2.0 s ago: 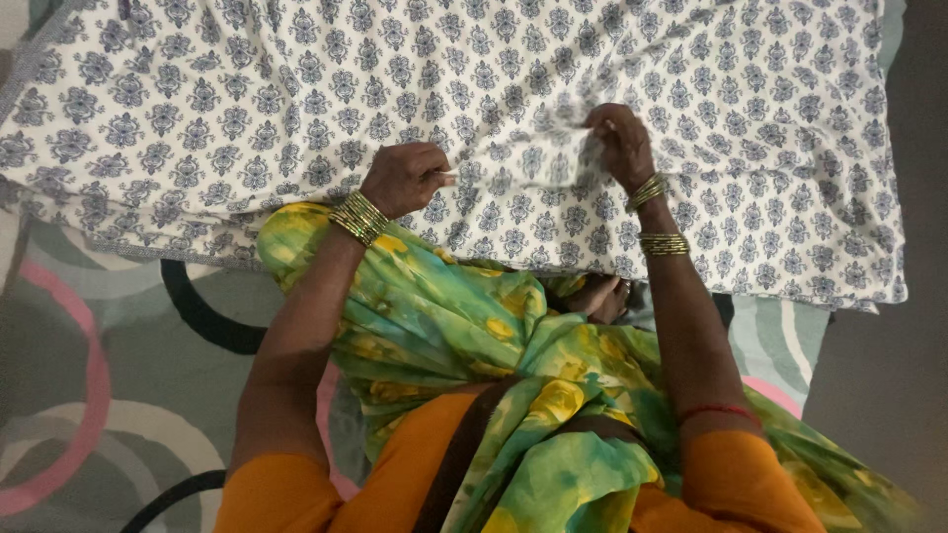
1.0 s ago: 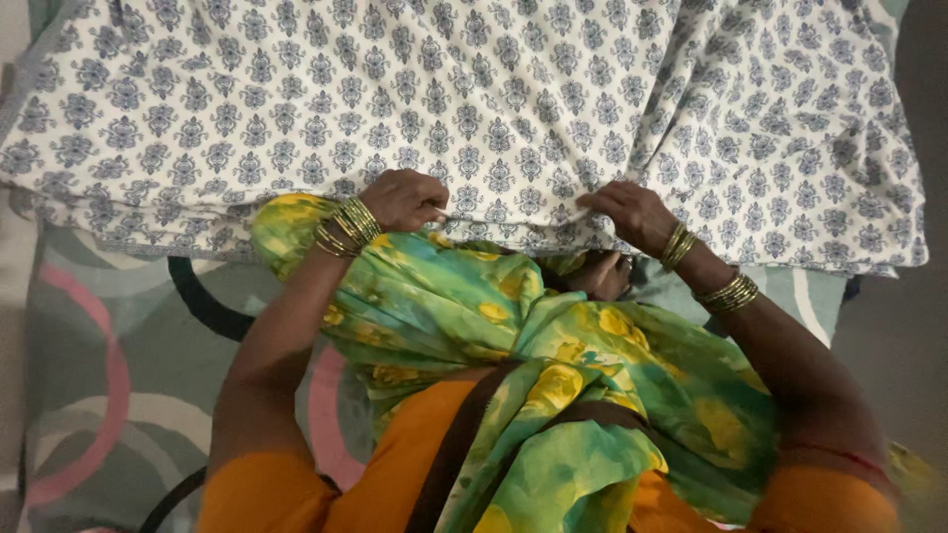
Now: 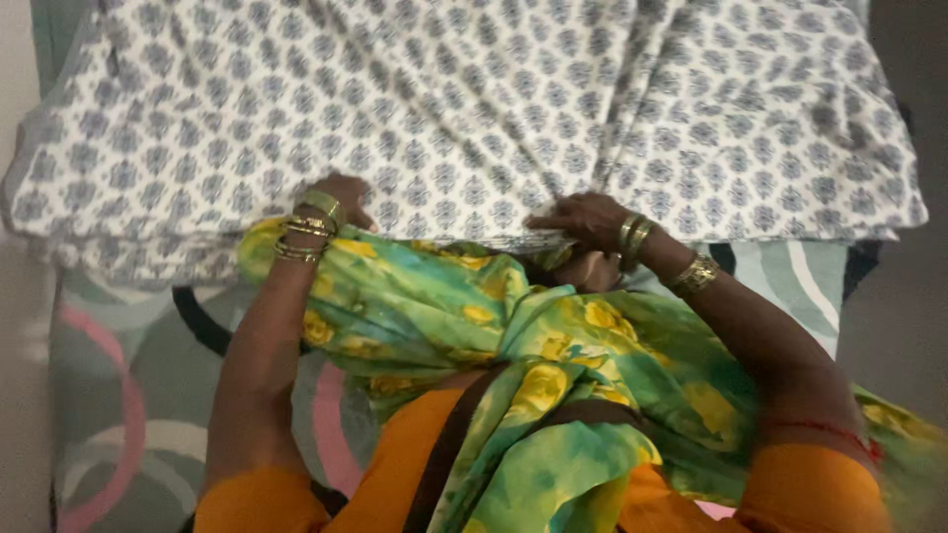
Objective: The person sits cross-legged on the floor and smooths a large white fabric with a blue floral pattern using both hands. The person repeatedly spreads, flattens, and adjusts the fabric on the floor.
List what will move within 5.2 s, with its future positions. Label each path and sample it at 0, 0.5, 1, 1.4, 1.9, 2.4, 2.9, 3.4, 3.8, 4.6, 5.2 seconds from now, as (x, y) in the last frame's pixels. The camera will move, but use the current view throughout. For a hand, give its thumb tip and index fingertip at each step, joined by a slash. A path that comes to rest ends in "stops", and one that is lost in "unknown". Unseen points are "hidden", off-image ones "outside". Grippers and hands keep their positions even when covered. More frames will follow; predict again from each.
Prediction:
white fabric with blue floral pattern: (467, 89) (461, 78) (462, 70) (460, 64) (462, 62) (470, 58) (465, 61) (473, 71) (489, 75) (497, 65) (482, 73)
left hand: (374, 230)/(364, 197) (552, 190)/(558, 167) (568, 193)/(567, 166) (592, 184)/(580, 174) (593, 188)/(585, 180) (594, 183)/(588, 177) (591, 189)/(584, 182) (592, 184)/(584, 182) (600, 196)/(596, 190) (582, 149)/(575, 147) (580, 222)/(585, 216)
right hand: (570, 242)/(527, 224) (585, 192)/(573, 186) (643, 112)/(636, 116) (667, 106)/(661, 108) (674, 95)/(667, 98) (701, 84)/(694, 81) (661, 73)/(658, 71) (726, 46)/(716, 53) (786, 100)/(776, 113) (775, 28)/(769, 42) (754, 169)/(749, 179)

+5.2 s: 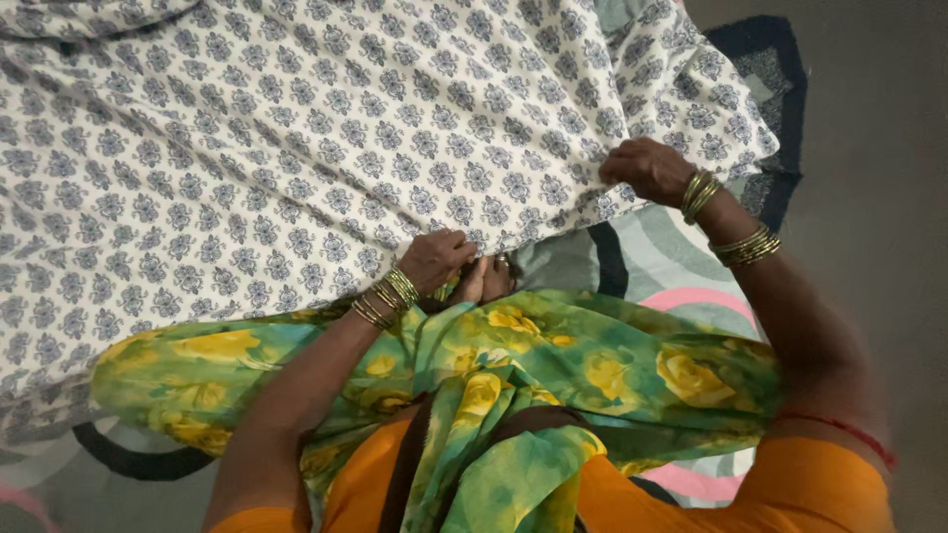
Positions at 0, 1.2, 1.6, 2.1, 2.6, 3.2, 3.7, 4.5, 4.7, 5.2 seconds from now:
white fabric with blue floral pattern: (318, 136) (305, 126) (298, 131) (303, 130) (304, 134) (320, 132) (326, 125) (325, 129) (320, 125) (292, 121)
left hand: (464, 256)/(467, 249) (548, 220)/(560, 188) (548, 216)/(569, 192) (552, 210)/(572, 185) (551, 212)/(573, 188) (562, 216)/(578, 187) (578, 199)/(595, 171) (580, 221)/(603, 203) (573, 224)/(605, 205) (445, 247)/(445, 203)
right hand: (611, 169)/(610, 178) (592, 176)/(587, 173) (603, 97)/(600, 99) (601, 63)/(599, 58) (601, 40)/(601, 42) (738, 19)/(737, 32) (750, 1)/(768, 29) (757, 100)/(771, 120) (738, 113)/(758, 122) (586, 67)/(613, 42)

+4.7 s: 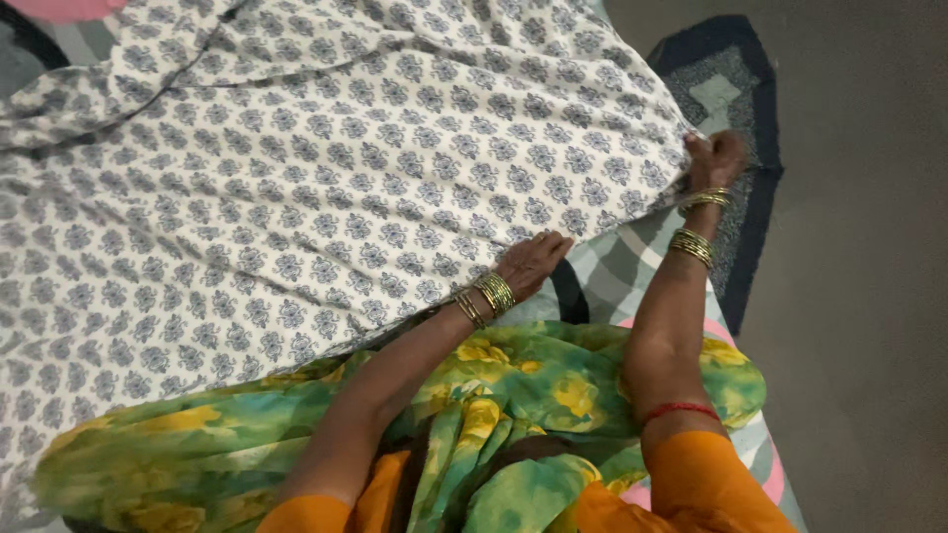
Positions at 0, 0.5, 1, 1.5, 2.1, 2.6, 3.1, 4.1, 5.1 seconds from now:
white fabric with blue floral pattern: (289, 195) (258, 198) (252, 203) (251, 214) (253, 233) (261, 238) (268, 226) (241, 239) (243, 240)
left hand: (541, 261)/(568, 240) (418, 298)/(413, 256) (420, 303)/(425, 270) (271, 249)/(233, 232) (198, 292)/(172, 288) (297, 343)/(300, 340) (311, 358)/(315, 350) (124, 336)/(74, 338) (124, 347)/(61, 355)
right hand: (689, 137)/(708, 144) (532, 115)/(555, 89) (531, 153)/(548, 123) (406, 226)/(402, 192) (403, 245)/(394, 227) (369, 336)/(345, 324) (382, 332)/(372, 323) (290, 347)/(271, 306) (252, 387)/(246, 373)

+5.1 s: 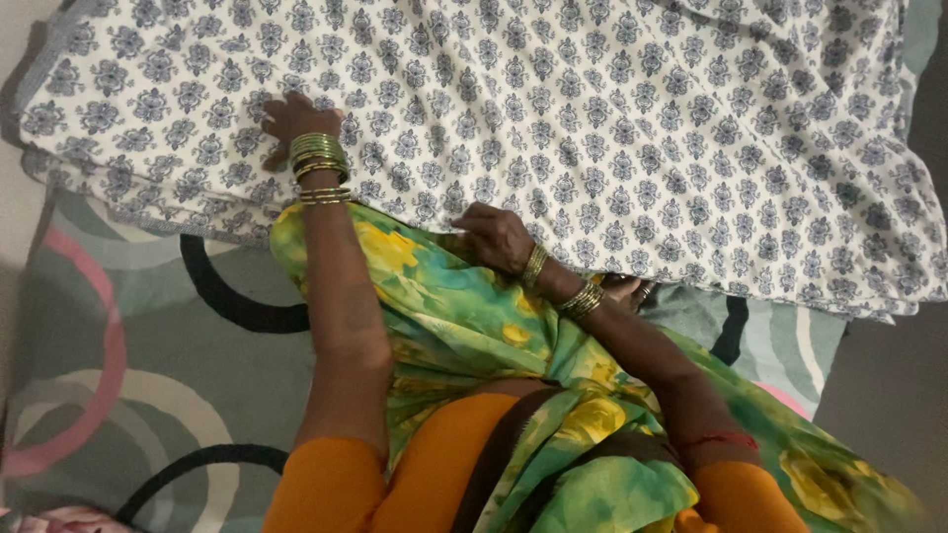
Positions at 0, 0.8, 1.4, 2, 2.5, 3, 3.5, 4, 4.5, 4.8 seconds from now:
white fabric with blue floral pattern: (518, 96) (512, 85) (528, 77) (540, 73) (540, 71) (536, 85) (541, 86) (539, 91) (548, 90) (554, 83)
left hand: (336, 126)/(281, 98) (328, 101)/(287, 85) (269, 85)/(201, 72) (407, 81)/(370, 33) (446, 123)/(402, 48) (523, 135)/(500, 73) (523, 135)/(498, 66) (529, 142)/(494, 63) (531, 141)/(495, 65) (612, 143)/(592, 77)
right hand: (453, 241)/(450, 224) (416, 224)/(403, 201) (413, 218)/(389, 196) (421, 205)/(393, 192) (598, 141)/(614, 109) (577, 120)/(606, 85) (628, 98)/(644, 79) (639, 73)/(638, 83) (648, 79)/(650, 84) (741, 79)/(746, 70)

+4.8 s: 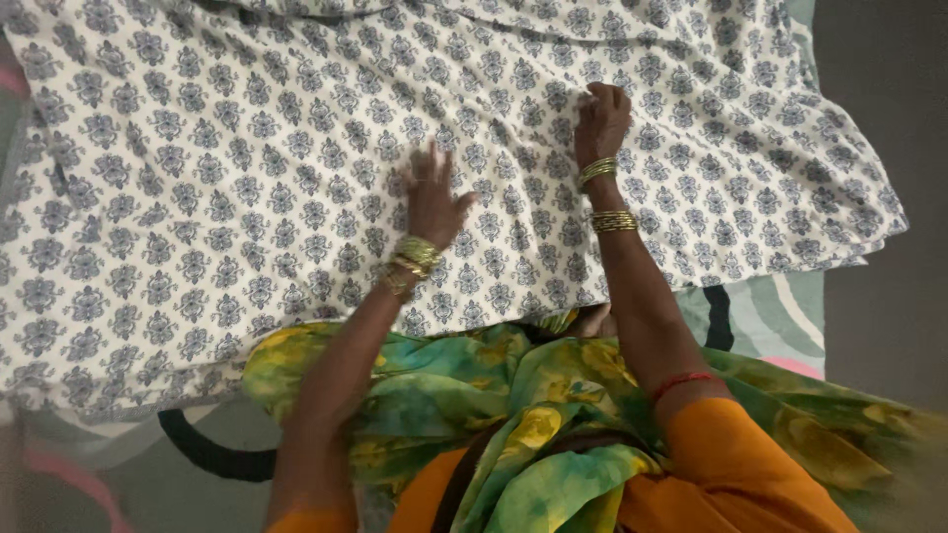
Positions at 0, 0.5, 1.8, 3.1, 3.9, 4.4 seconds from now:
white fabric with blue floral pattern: (422, 155) (431, 148) (446, 136) (453, 149) stops
left hand: (482, 192)/(449, 141) (513, 177)/(473, 136) (553, 171)/(530, 134) (548, 175)/(525, 138) stops
right hand: (588, 96)/(588, 88) (607, 79)/(607, 87) (629, 100)/(639, 94) (719, 36)/(716, 35) (640, 106)/(649, 64) (661, 82)/(677, 51)

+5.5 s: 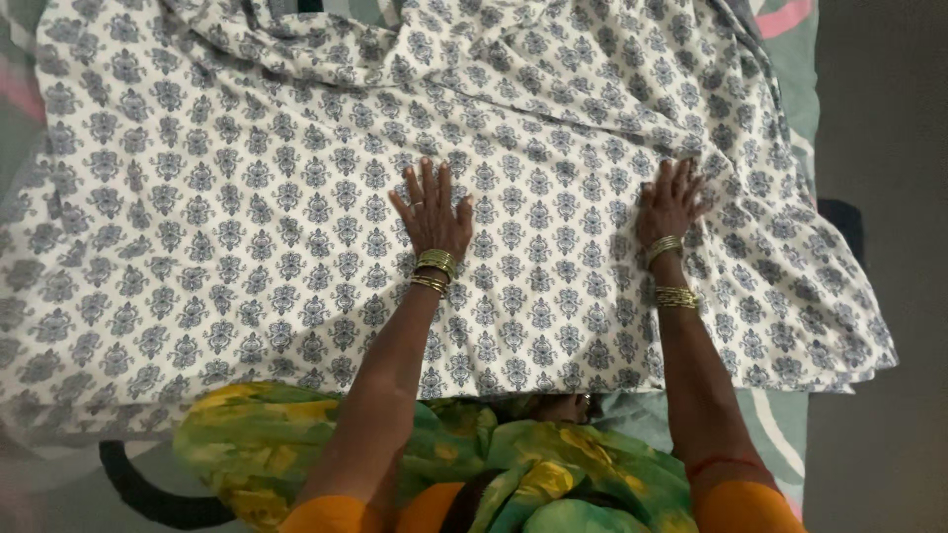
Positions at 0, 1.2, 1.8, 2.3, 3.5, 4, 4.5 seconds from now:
white fabric with blue floral pattern: (437, 204) (401, 221) (401, 221) (401, 208) (422, 201) stops
right hand: (646, 183)/(662, 159) (459, 113)/(456, 118) (455, 157)/(454, 130) outside (567, 179)/(574, 144) (573, 210)/(555, 180) (537, 229)/(541, 193)

